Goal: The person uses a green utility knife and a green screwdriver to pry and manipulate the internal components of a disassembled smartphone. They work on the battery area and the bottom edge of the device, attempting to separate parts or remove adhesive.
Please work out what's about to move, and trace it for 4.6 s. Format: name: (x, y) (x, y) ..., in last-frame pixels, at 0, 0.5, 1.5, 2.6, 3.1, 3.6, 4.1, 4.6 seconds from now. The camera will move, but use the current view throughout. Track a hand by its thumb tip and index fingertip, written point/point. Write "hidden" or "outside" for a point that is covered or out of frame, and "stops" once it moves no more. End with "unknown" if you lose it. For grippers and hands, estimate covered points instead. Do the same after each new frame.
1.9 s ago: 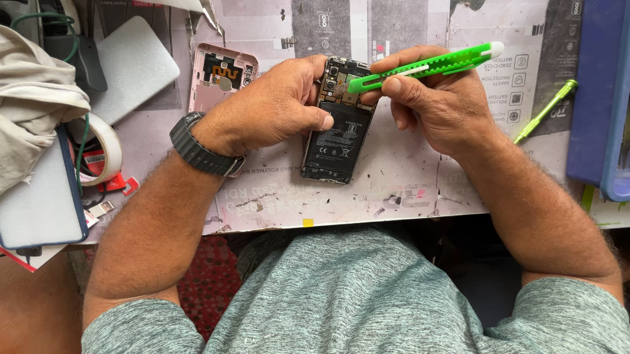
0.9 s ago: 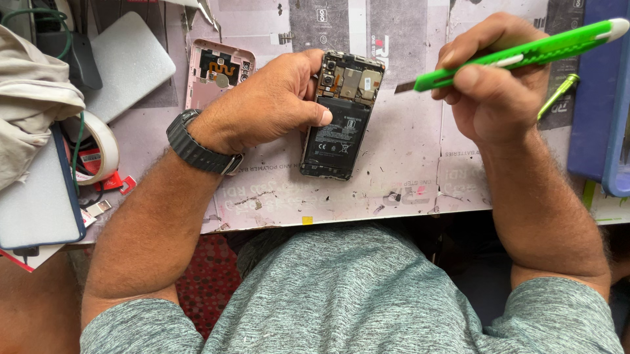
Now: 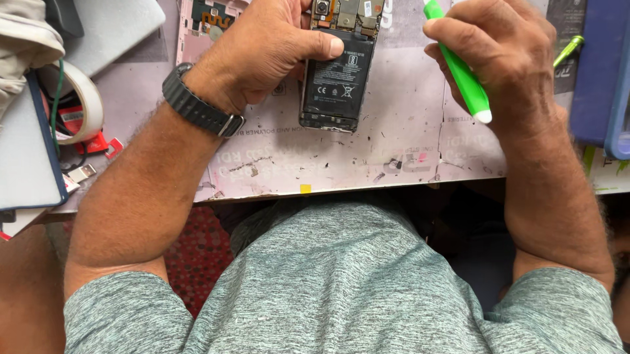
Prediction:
opened smartphone with black battery: (340, 59) (347, 61) (354, 64) (360, 57) (368, 48) (367, 47) (361, 51) (358, 56)
green utility knife: (458, 64) (442, 54) (442, 54) (442, 54) (497, 28) (512, 29) stops
lime green precision screwdriver: (564, 54) (538, 61) (498, 70) (500, 52) (498, 24) outside outside outside
left hand: (340, 49)/(348, 18) (340, 61)/(351, 19) (337, 81)/(326, 35) (338, 84)/(327, 40) (336, 79)/(332, 28) (337, 81)/(332, 30) (337, 86)/(330, 36) (335, 85)/outside
right hand: (438, 43)/(443, 36) (492, 21)/(478, 18) (539, 56)/(537, 50) (496, 61)/(504, 64) (489, 45)/(506, 12) (502, 5)/(524, 27) (450, 8)/outside outside

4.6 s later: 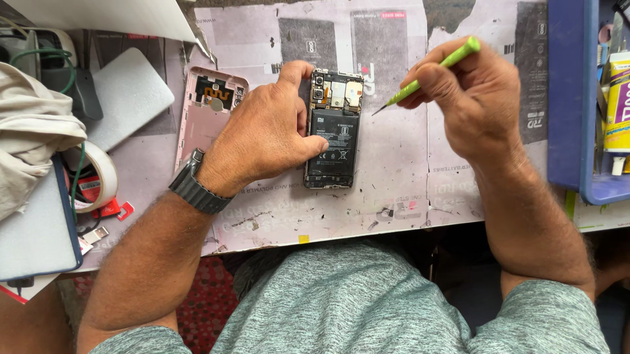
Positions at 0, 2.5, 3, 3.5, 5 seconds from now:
lime green precision screwdriver: (425, 78) (371, 188) (408, 170) (330, 201) (527, 222)
left hand: (317, 143)/(305, 70) (306, 157)/(291, 103) (223, 165)/(160, 115) (237, 151)/(191, 112) (387, 263)/(367, 210)
right hand: (428, 70)/(422, 72) (379, 179)/(406, 147) (419, 148)/(463, 120) (344, 162)/(339, 126) outside

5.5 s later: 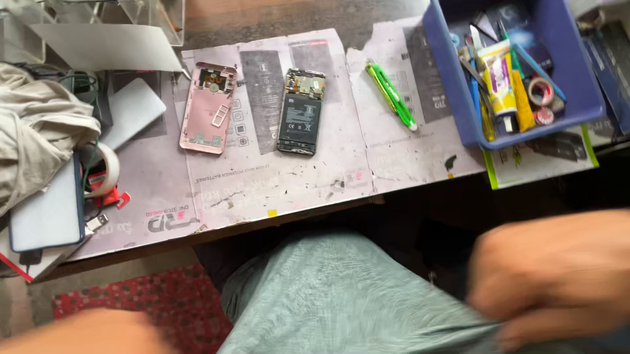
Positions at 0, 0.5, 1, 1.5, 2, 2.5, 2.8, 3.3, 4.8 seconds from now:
opened smartphone with black battery: (301, 111) (301, 111) (301, 111) (317, 88) stops
lime green precision screwdriver: (382, 89) (382, 89) (378, 54) (341, 69) (320, 85) (321, 85) (304, 88) stops
left hand: (194, 255)/(178, 246) (223, 188)/(223, 177) (283, 131)/(295, 103) (294, 124)/(309, 103) (297, 131)/(306, 101) stops
right hand: (506, 350)/(529, 310) (385, 100)/(386, 87) (385, 74)/(386, 58) (348, 88)/(350, 76) (347, 115)/(360, 79) (347, 118)/(357, 80) (333, 125)/(335, 100) (329, 120)/(330, 102) (326, 119)/(327, 104)

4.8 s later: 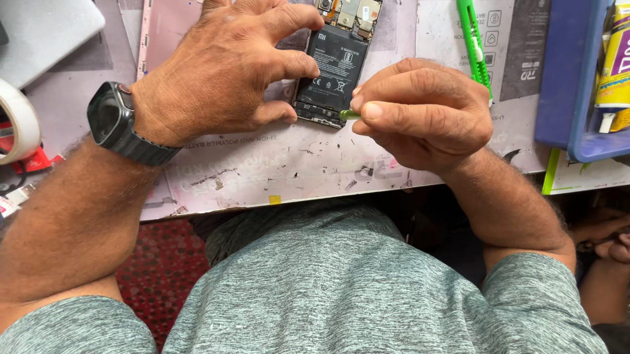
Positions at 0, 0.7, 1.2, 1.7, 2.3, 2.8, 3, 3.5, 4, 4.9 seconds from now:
lime green precision screwdriver: (354, 115) (355, 118) (351, 118) (348, 115) (347, 116) (347, 113) (347, 115) (346, 116) (344, 119) (339, 119)
right hand: (353, 127)/(364, 112) (356, 135)/(363, 118) (354, 130)/(358, 119) (350, 127)/(356, 112) (351, 121)/(352, 109) (347, 121)/(352, 109) (351, 119)/(354, 108) (350, 130)/(352, 118) (349, 134)/(351, 122) (349, 129)/(349, 122)

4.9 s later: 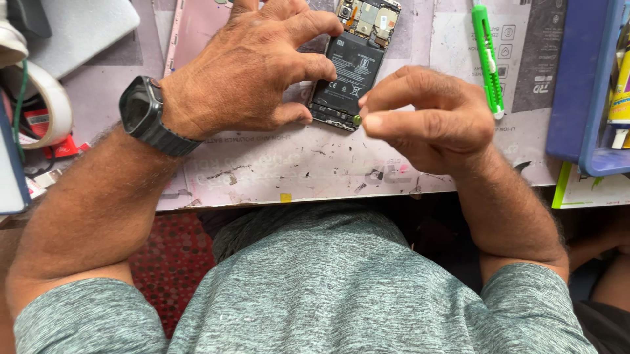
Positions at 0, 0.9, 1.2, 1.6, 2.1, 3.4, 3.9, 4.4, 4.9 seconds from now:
lime green precision screwdriver: (358, 120) (358, 117) (359, 120) (357, 121) (356, 124) (389, 110) (450, 66) (424, 78) (373, 75)
left hand: (306, 121)/(330, 81) (305, 123)/(330, 82) (307, 125)/(331, 82) (309, 123)/(334, 82) (305, 123)/(330, 82) (345, 128)/(342, 111) (259, 55)/(252, 60) (200, 61)/(200, 54) (308, 122)/(330, 80)
right hand: (366, 130)/(368, 123) (368, 122)/(364, 110) (364, 131)/(367, 120) (368, 128)/(360, 126) (363, 134)/(360, 127) (385, 125)/(403, 91) (460, 71)/(514, 20) (431, 82)/(470, 33) (370, 91)/(405, 45)

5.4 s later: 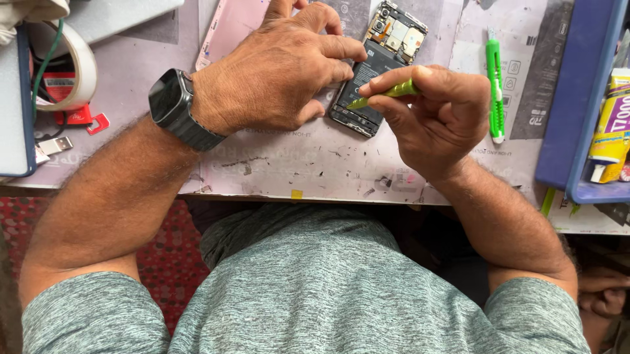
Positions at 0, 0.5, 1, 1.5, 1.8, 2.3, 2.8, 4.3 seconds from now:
lime green precision screwdriver: (386, 94) (382, 95) (375, 100) (374, 102) (373, 103) (369, 112) (358, 113) (359, 103)
right hand: (382, 108)/(425, 72) (378, 107)/(417, 72) (368, 112)/(389, 87) (370, 116)/(403, 83) (367, 111)/(384, 91) (365, 120)/(387, 93) (357, 132)/(382, 106) (361, 112)/(364, 91)

